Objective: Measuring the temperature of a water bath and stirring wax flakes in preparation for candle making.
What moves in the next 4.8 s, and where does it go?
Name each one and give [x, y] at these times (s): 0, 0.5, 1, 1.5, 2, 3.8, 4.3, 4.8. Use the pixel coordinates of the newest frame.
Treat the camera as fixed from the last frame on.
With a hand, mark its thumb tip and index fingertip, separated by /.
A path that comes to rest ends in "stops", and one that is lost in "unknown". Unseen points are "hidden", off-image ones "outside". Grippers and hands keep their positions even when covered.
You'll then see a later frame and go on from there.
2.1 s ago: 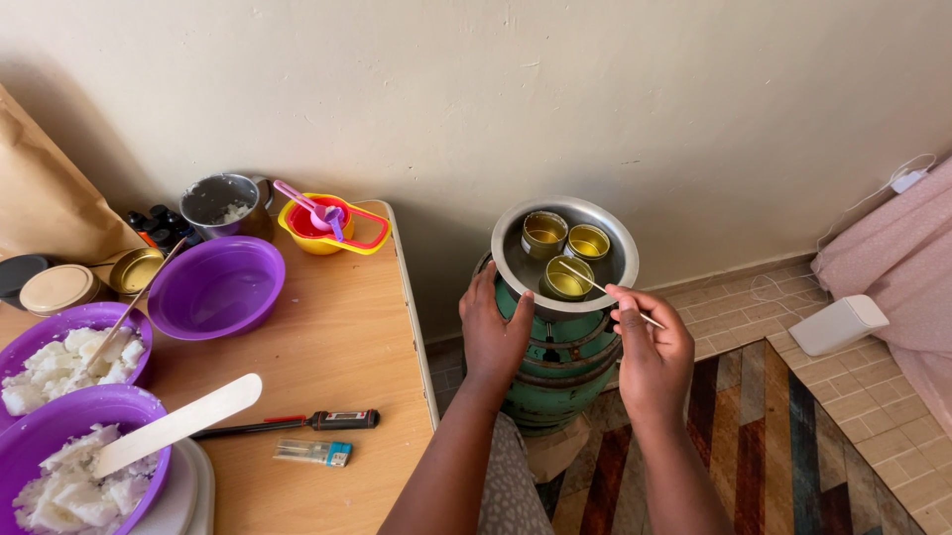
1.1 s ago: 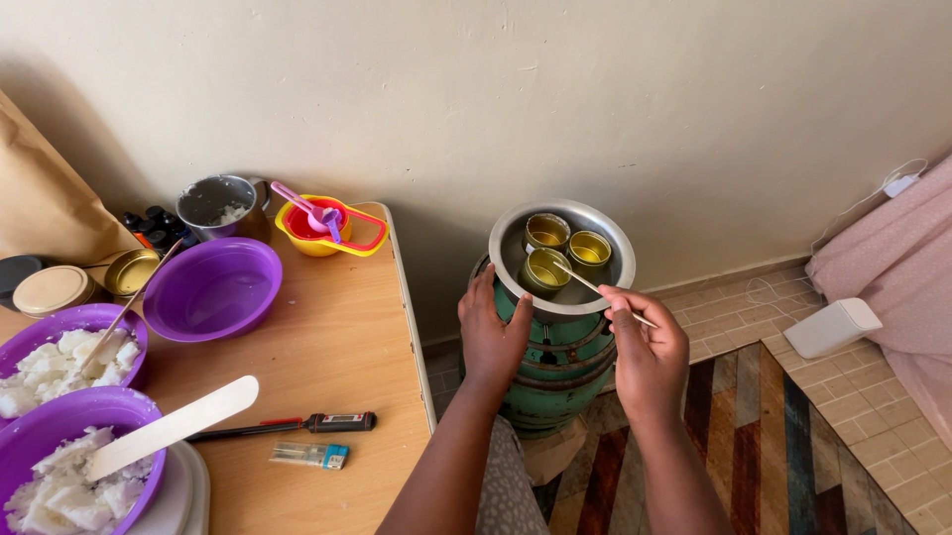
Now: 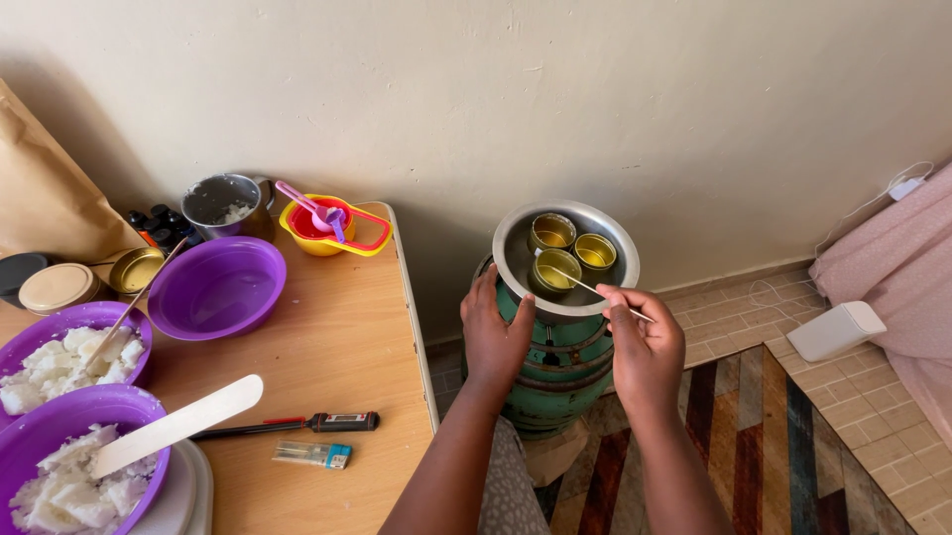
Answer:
wooden stirring stick: [601, 294] [590, 302] [605, 301] [586, 307] [558, 311] [491, 263] stops
small gold tin of melted wax: [555, 272] [555, 277] [569, 275] [546, 276] [536, 246] stops
left hand: [524, 295]/[492, 265] [523, 295]/[491, 265] [524, 295]/[490, 265] [530, 299]/[519, 264] [544, 310]/[555, 293] [494, 267]/[499, 254] stops
right hand: [615, 300]/[605, 295] [598, 303]/[588, 296] [619, 301]/[608, 295] [589, 310]/[583, 299] [553, 335]/[579, 298] unknown

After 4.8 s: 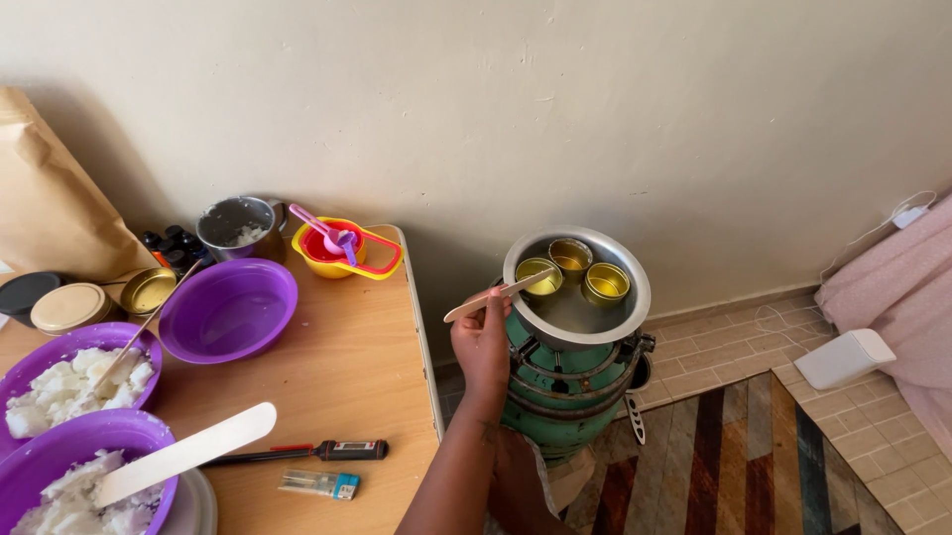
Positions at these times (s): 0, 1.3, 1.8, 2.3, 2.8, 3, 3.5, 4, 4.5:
wooden stirring stick: [498, 294] [505, 292] [505, 293] [502, 295] [529, 307] stops
black digital probe thermometer: [303, 452] [295, 385] [319, 366] [314, 378] [328, 379] stops
small gold tin of melted wax: [538, 278] [538, 278] [538, 278] [538, 278] [552, 279] stops
left hand: [495, 293]/[502, 287] [508, 297]/[510, 284] [507, 299]/[512, 287] [500, 298]/[505, 290] [533, 310]/[534, 294] [529, 310]/[530, 293] [532, 310]/[533, 298] stops
right hand: [483, 450]/[487, 460] [351, 417]/[357, 403] [367, 402]/[361, 381] [364, 405]/[354, 373] [374, 404]/[365, 378] stops

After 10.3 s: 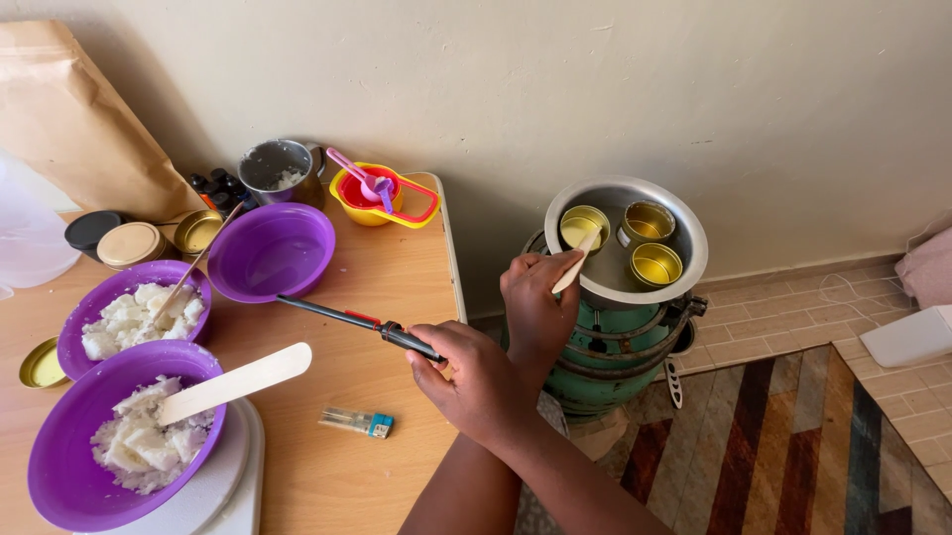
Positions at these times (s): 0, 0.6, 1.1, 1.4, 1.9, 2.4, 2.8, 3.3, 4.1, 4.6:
wooden stirring stick: [577, 260] [572, 261] [574, 258] [576, 262] [581, 264] [577, 265] [569, 263] [573, 255] [605, 272] [646, 275]
black digital probe thermometer: [369, 325] [367, 327] [379, 311] [433, 271] [466, 279] [433, 307] [381, 352] [322, 389] stops
small gold tin of melted wax: [583, 229] [595, 240] [594, 234] [593, 235] [602, 243] [596, 240] [595, 236] [584, 231] [595, 241] [595, 241]
left hand: [572, 262]/[580, 254] [574, 261]/[577, 254] [576, 266]/[579, 252] [580, 268]/[581, 254] [581, 270]/[584, 257] [580, 269]/[582, 256] [573, 266]/[577, 253] [569, 268]/[571, 257] [594, 285]/[599, 272] [542, 261]/[525, 239]
right hand: [412, 353]/[404, 330] [413, 353]/[403, 332] [426, 349]/[423, 323] [469, 332]/[472, 298] [502, 345]/[503, 314] [468, 352]/[464, 324] [434, 378]/[421, 340] [449, 366]/[462, 321] [593, 297]/[621, 267] [660, 293]/[661, 296]

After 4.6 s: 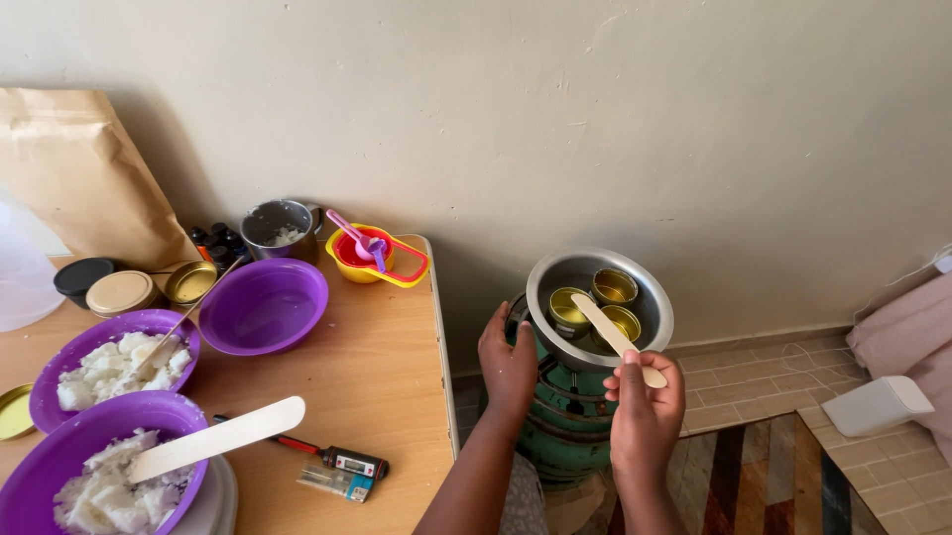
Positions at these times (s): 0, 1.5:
wooden stirring stick: [617, 340] [637, 329]
left hand: [523, 324]/[507, 302] [530, 319]/[525, 310]
right hand: [631, 357]/[631, 360] [664, 353]/[655, 331]

